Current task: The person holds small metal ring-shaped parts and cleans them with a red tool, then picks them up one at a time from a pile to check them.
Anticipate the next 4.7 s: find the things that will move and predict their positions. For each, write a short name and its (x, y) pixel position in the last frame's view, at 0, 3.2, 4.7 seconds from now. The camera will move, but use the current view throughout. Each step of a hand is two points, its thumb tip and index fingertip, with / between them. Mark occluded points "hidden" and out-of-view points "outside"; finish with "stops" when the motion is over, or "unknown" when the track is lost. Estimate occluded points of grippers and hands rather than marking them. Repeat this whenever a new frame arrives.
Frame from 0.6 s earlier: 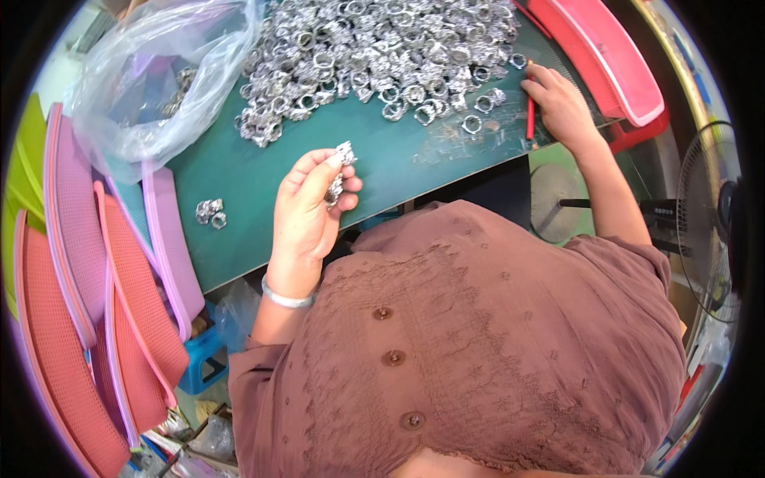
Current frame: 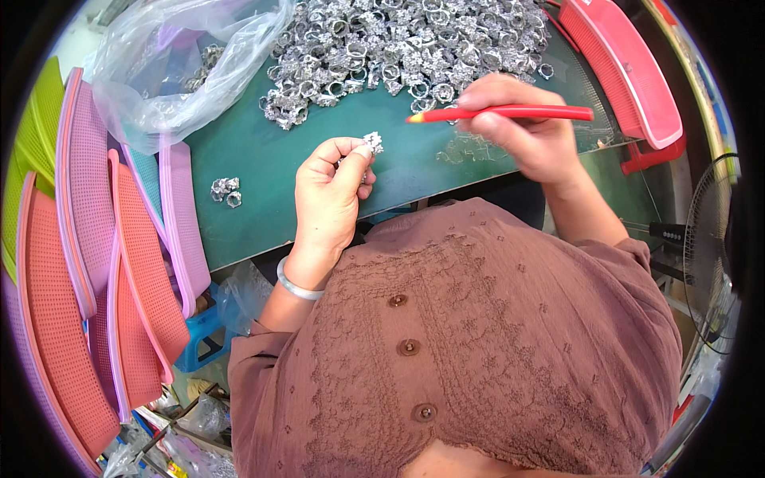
red pencil-like tool: (502, 114) (469, 140) (455, 136)
right hand: (475, 124)/(465, 106) (394, 148)/(403, 145) (404, 129)/(385, 105)

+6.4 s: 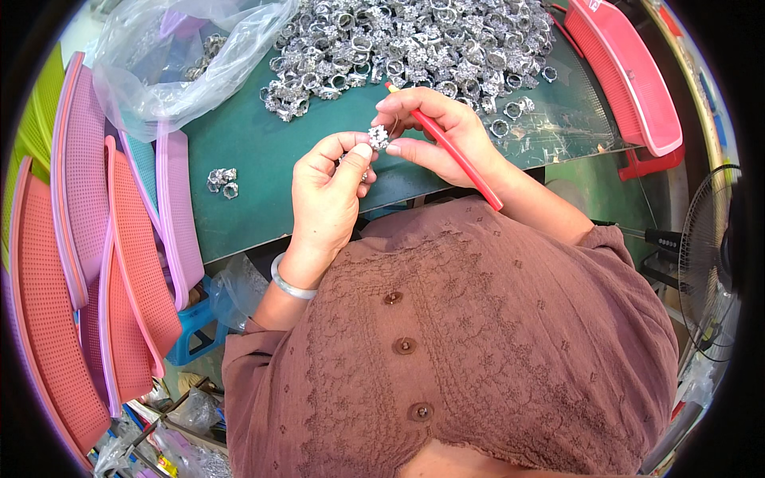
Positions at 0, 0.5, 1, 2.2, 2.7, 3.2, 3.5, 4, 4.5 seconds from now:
red pencil-like tool: (447, 143) (447, 148) (656, 52) (471, 93) (438, 142) (551, 95) (558, 99) (555, 97) (549, 100)
small handful of silver rings: hidden hidden (288, 139) (369, 79) (378, 122) (367, 130) stops
left hand: (364, 146)/(371, 143) (366, 150)/(372, 145) (282, 120)/(292, 107) (355, 75)/(362, 65) (369, 134)/(373, 109) (362, 140)/(367, 112) stops
right hand: (393, 147)/(380, 111) (393, 151)/(385, 117) (629, 28)/(635, 18) (414, 90)/(409, 58) (396, 139)/(392, 106) (530, 66)/(536, 50) (569, 87)/(561, 67) (567, 87)/(558, 67) (577, 89)/(567, 67)

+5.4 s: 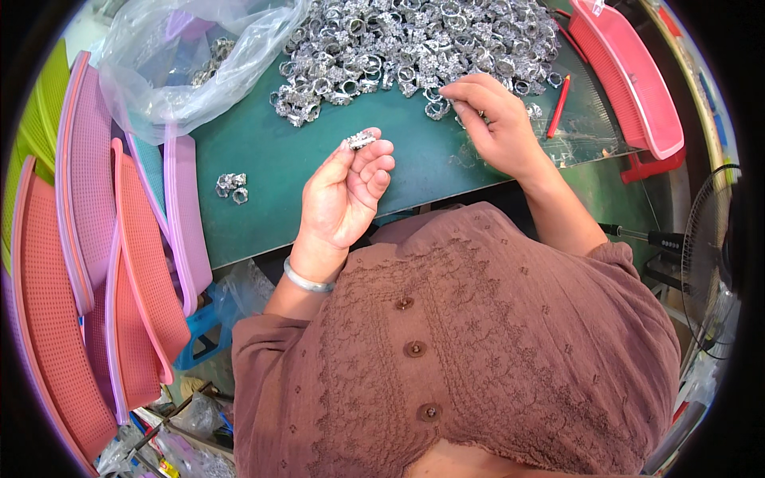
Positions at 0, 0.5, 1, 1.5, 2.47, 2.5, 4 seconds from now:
small handful of silver rings: (360, 141) (348, 168) hidden hidden hidden hidden (342, 170)
ornate silver ring: hidden hidden (365, 117) (368, 131) (369, 133) (369, 133) hidden
left hand: (341, 145)/(371, 133) (335, 153)/(356, 141) (347, 144)/(356, 133) (357, 147)/(364, 139) (358, 148)/(364, 140) (358, 148)/(365, 140) (336, 156)/(344, 139)
right hand: (460, 106)/(450, 95) (350, 102)/(355, 94) (368, 115)/(358, 116) (373, 128)/(364, 129) (372, 128)/(365, 130) (372, 128)/(365, 129) (355, 91)/(357, 83)

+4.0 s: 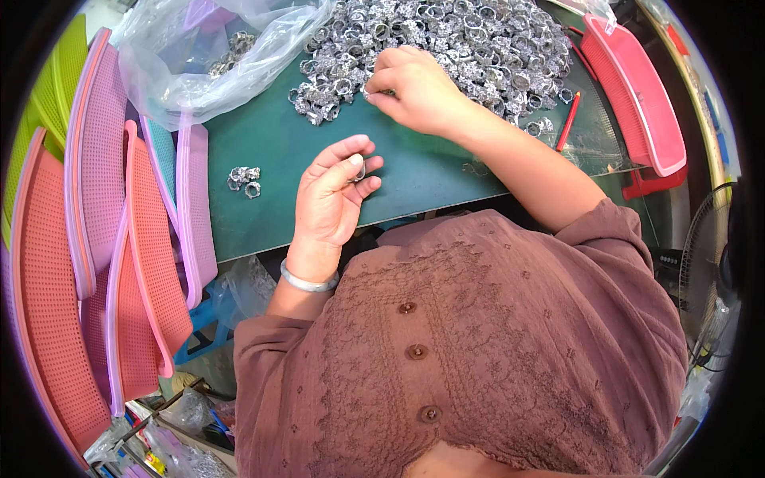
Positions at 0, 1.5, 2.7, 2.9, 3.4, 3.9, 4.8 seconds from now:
small handful of silver rings: (357, 171) (298, 181) (348, 162) (359, 165) (366, 170) stops
ornate silver ring: (368, 91) (321, 149) hidden hidden hidden hidden hidden
ornate silver ring: hidden hidden (377, 126) (391, 138) (394, 146) stops
left hand: (353, 157)/(361, 140) (320, 158)/(319, 158) (383, 141)/(374, 117) (394, 152)/(385, 126) (396, 163)/(392, 133) (394, 161)/(379, 134) (393, 161)/(384, 150)
right hand: (374, 95)/(376, 87) (398, 120)/(389, 110) (395, 143)/(391, 131) (405, 152)/(400, 140) (410, 156)/(390, 119) (407, 152)/(387, 134) (404, 153)/(388, 134)

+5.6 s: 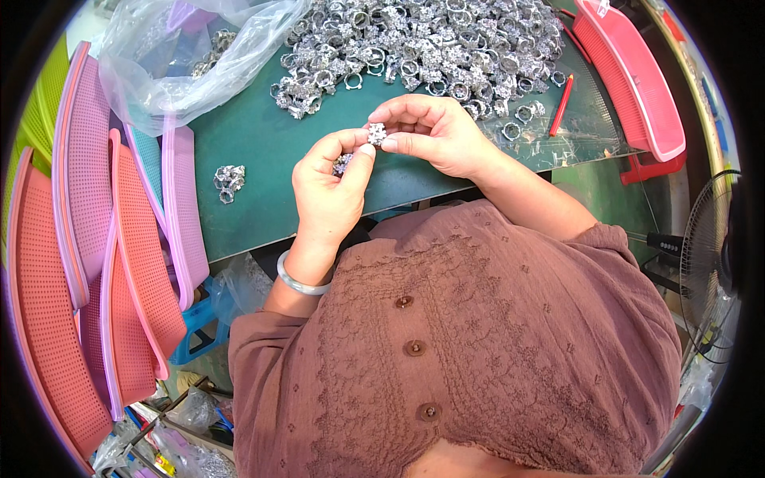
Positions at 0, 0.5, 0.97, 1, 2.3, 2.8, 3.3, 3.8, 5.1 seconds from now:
ornate silver ring: (353, 80) (353, 80) (353, 80) (353, 80) (351, 82) (346, 121) (366, 132) stops
left hand: (368, 146)/(370, 138) (365, 145)/(371, 135) (365, 145)/(371, 135) (365, 145)/(371, 134) (310, 140)/(345, 136) (335, 135)/(347, 129) (363, 149)/(361, 139) (364, 149)/(362, 139) (359, 144)/(363, 139)

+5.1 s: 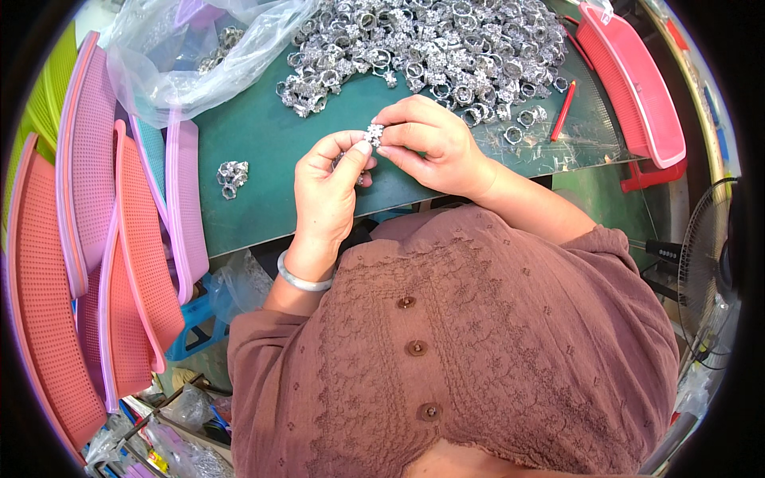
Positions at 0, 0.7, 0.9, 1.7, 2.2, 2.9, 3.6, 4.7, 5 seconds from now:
ornate silver ring: (374, 135) (377, 135) (377, 135) (378, 133) (377, 132) (346, 133) hidden hidden hidden
ornate silver ring: (390, 79) (390, 79) (390, 79) (390, 79) (390, 79) (390, 79) (379, 80) (382, 109) (329, 131)
left hand: (363, 144)/(368, 138) (366, 144)/(369, 137) (366, 144)/(368, 137) (367, 146)/(370, 137) (371, 146)/(373, 137) (329, 131)/(361, 130) (336, 134)/(351, 132) (372, 126)/(376, 117) (327, 141)/(323, 142)
right hand: (389, 149)/(388, 137) (388, 148)/(390, 139) (388, 147)/(392, 138) (389, 146)/(393, 136) (390, 146)/(393, 136) (419, 107)/(415, 97) (398, 91)/(393, 84) (398, 124)/(391, 118) (393, 126)/(387, 116)

